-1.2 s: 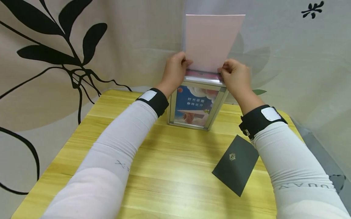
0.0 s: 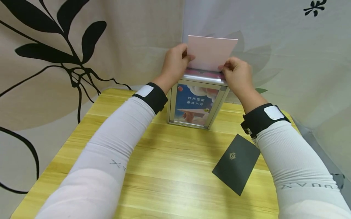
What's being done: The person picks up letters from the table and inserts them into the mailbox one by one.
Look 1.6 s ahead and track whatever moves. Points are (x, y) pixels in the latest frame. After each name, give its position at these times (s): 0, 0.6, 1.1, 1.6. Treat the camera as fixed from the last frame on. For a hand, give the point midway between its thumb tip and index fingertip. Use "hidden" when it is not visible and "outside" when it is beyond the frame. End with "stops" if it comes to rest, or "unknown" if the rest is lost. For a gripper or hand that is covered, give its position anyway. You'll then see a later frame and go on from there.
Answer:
pink envelope: (210, 54) (207, 59) (206, 61) (205, 63)
right hand: (222, 66) (224, 57) (223, 62) (220, 60)

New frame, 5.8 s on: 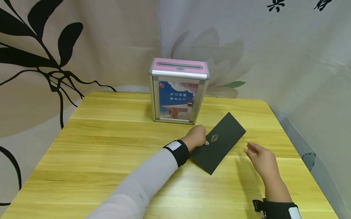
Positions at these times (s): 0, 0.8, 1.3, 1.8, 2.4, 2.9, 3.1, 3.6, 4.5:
black envelope with gold emblem: (218, 142) (223, 90) (201, 49) (188, 44) (185, 46) (181, 50) (182, 51) (180, 54) (178, 60)
left hand: (207, 143) (195, 102) (176, 61) (171, 53) (172, 59) (172, 55) (171, 52) (171, 55) (170, 52)
right hand: (248, 146) (220, 111) (206, 67) (199, 62) (197, 58) (196, 62) (195, 63) (197, 54) (196, 58)

